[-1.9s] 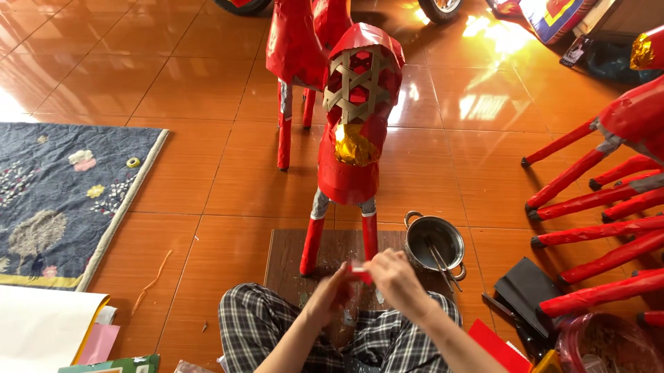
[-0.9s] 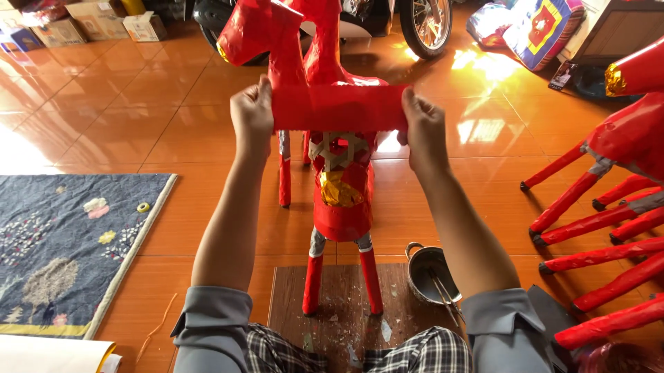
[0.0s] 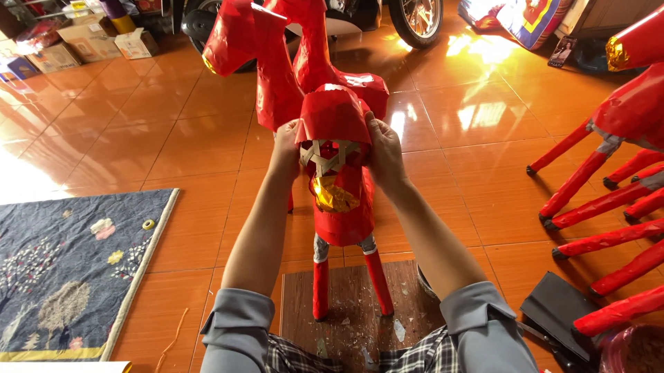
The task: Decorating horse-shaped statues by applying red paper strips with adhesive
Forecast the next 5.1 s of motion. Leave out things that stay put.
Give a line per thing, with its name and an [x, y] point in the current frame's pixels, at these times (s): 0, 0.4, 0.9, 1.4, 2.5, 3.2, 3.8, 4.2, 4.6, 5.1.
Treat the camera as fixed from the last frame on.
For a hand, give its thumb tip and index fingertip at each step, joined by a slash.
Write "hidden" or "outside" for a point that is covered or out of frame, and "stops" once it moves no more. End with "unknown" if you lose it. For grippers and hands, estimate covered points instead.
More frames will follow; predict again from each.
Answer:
red paper strip with white back: [527, 372] [527, 372] [527, 372] [527, 372] [537, 369] outside [376, 370] [375, 355] [380, 354] [376, 363]
left hand: [306, 115]/[314, 130] [303, 132]/[301, 112] [304, 156]/[313, 144] [315, 321]/[319, 317] [346, 345]/[351, 345] [438, 366]/[444, 361] [384, 348]/[383, 353] [379, 348]/[380, 345] [387, 358]/[383, 350] [373, 361]/[371, 363]
right hand: [368, 113]/[365, 134] [370, 131]/[366, 132] [373, 147]/[362, 137] [569, 358]/[565, 353] outside [466, 369]/[474, 343] outside outside outside [409, 341]/[403, 331]

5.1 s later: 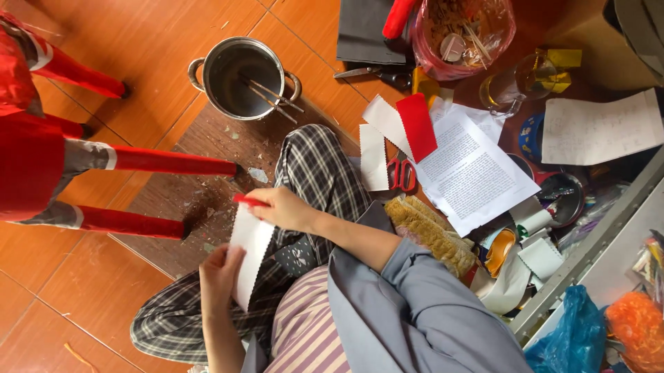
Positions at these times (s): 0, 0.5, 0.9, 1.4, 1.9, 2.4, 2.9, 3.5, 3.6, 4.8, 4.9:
red paper strip with white back: [250, 243] [277, 220] [340, 196] [379, 146] [383, 139] [387, 112] [302, 183] [333, 180] [335, 182] [327, 190] [326, 191]
red paper strip with white back: [414, 126] [414, 126] [414, 126] [414, 126] [434, 131] hidden hidden hidden hidden hidden hidden
left hand: [241, 252]/[243, 253] [274, 259]/[276, 250] [327, 254]/[334, 235] [310, 241]/[318, 229] [307, 238]/[314, 233] [307, 213]/[285, 164] [286, 247]/[286, 231] [277, 233]/[274, 233] [284, 240]/[277, 230] [260, 230]/[256, 223] [259, 228]/[256, 223]
right hand: [251, 214]/[240, 208] [261, 196]/[263, 158] [353, 142]/[350, 145] [395, 96]/[395, 96] [422, 111]/[423, 114] [403, 99]/[409, 96] [328, 103]/[334, 100] [389, 126]/[398, 132] [388, 131]/[401, 136] [405, 163]/[408, 158] [404, 163]/[408, 160]

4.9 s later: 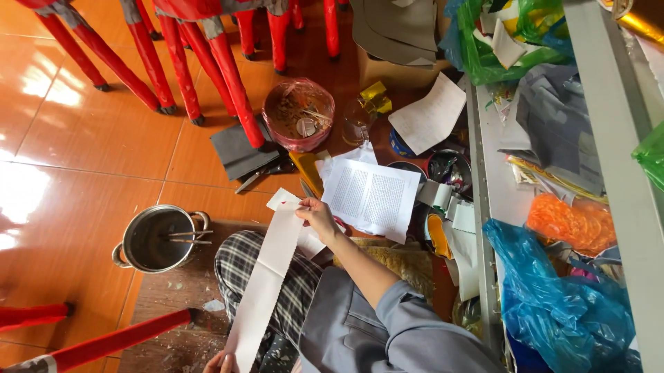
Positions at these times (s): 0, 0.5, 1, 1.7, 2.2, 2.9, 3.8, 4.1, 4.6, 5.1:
red paper strip with white back: [267, 274] [260, 285] [263, 285] [255, 294] [265, 288] [260, 293] [262, 283] [259, 281] [248, 285] [187, 324]
red paper strip with white back: hidden hidden hidden hidden [298, 292] [341, 187] [338, 175] stops
red-handled scissors: [249, 222] [249, 222] [249, 222] [249, 222] [249, 222] [249, 222] [249, 222] [269, 229] [285, 228] [263, 321]
left hand: [229, 344]/[226, 342] [218, 364]/[215, 363] [223, 372]/[217, 369] outside outside [222, 354]/[212, 347] [249, 302]/[243, 305] [247, 302]/[243, 304] [237, 304]/[231, 298] [173, 333]/[161, 321]
right hand: [296, 213]/[298, 209] [293, 216]/[293, 209] [287, 217]/[291, 207] [280, 219]/[284, 210] [299, 214]/[306, 212] [385, 162]/[383, 156] [321, 250]/[313, 248] [316, 252]/[315, 236] [320, 234]/[314, 210] [313, 269]/[304, 267]

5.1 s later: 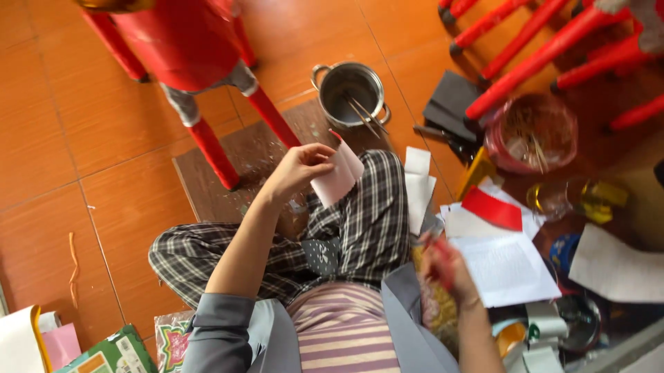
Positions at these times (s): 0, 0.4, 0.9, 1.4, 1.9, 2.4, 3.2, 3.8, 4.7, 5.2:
red paper strip with white back: [337, 174] [342, 199] [347, 193] [275, 211] [275, 193] [276, 195] [269, 183] [271, 178] [273, 177] [260, 175]
short white-backed paper piece: hidden hidden [323, 224] [263, 217] stops
red-handled scissors: [440, 254] [370, 250] [370, 259] [434, 262] hidden hidden [441, 255] stops
thin glue brush: [365, 120] [365, 120] [365, 120] [365, 120] [365, 120] [359, 115] [328, 141] [269, 173] [286, 197] [293, 221]
left hand: [335, 170]/[336, 154] [336, 200]/[340, 176] [325, 208]/[332, 180] [266, 196]/[266, 187] [263, 187]/[250, 178] [304, 200]/[296, 189] [264, 191]/[265, 189] [274, 190]/[269, 186] [278, 195]/[276, 188] [256, 187]/[259, 187]
right hand: [428, 249]/[421, 239] [355, 275]/[354, 251] [354, 271]/[355, 255] [433, 258]/[440, 259] [348, 142]/[346, 137] [354, 138]/[352, 127] [328, 157]/[320, 152] [281, 189]/[273, 181] [303, 219]/[293, 208] [298, 242]/[289, 229]

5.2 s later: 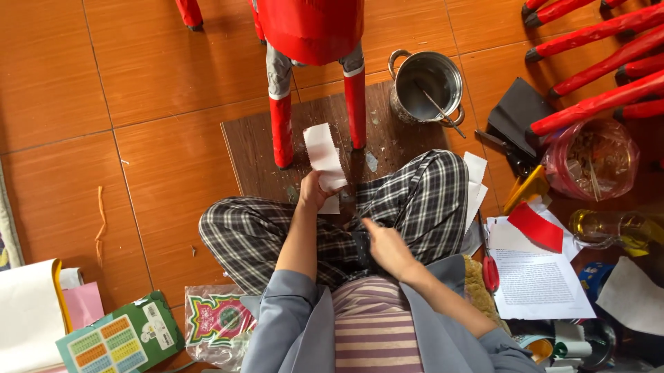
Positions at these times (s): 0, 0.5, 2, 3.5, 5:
red paper strip with white back: [325, 156] [324, 158] [321, 142] [324, 177] [391, 24]
thin glue brush: [358, 212] [344, 154] [418, 145] [437, 120] [437, 120]
left hand: [322, 169]/[318, 168] [321, 175]/[317, 176] [309, 149]/[312, 141] [338, 205]/[338, 199] [319, 45]/[308, 40]
right hand: [372, 238]/[360, 222] [356, 181]/[349, 162] [438, 187]/[432, 171] [344, 173]/[341, 169] [478, 18]/[491, 15]

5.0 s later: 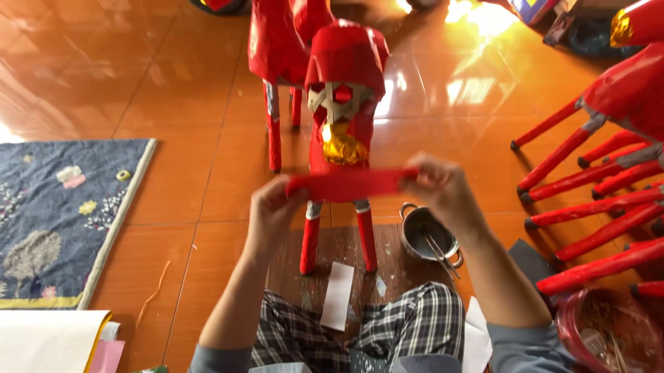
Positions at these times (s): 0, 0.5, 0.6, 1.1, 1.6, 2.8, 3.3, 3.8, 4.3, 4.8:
red paper strip with white back: [351, 184] [346, 92] [345, 93] [339, 95] [342, 97] hidden hidden hidden [354, 103] [354, 103]
short white-backed paper piece: [337, 295] [337, 295] [337, 295] [337, 295] [337, 295] [337, 295] [339, 279] [350, 294] [344, 286] [344, 290]
thin glue brush: [439, 257] [439, 257] [439, 257] [439, 257] [439, 257] [439, 257] [439, 257] [439, 257] [440, 247] [418, 249]
left hand: [318, 188]/[313, 185] [284, 67]/[289, 100] [289, 69]/[297, 95] [297, 71]/[302, 92] [288, 81]/[293, 62] [287, 255]/[289, 251] [317, 296]/[314, 291] [330, 304]/[332, 306] [338, 296]/[339, 294] [341, 303]/[333, 294]
right hand: [392, 187]/[398, 187] [398, 68]/[387, 102] [395, 69]/[390, 104] [386, 81]/[383, 99] [402, 83]/[402, 62] [370, 247]/[369, 241] [334, 301]/[334, 301] [339, 331]/[338, 315] [439, 253]/[439, 256] [413, 270]/[415, 266]

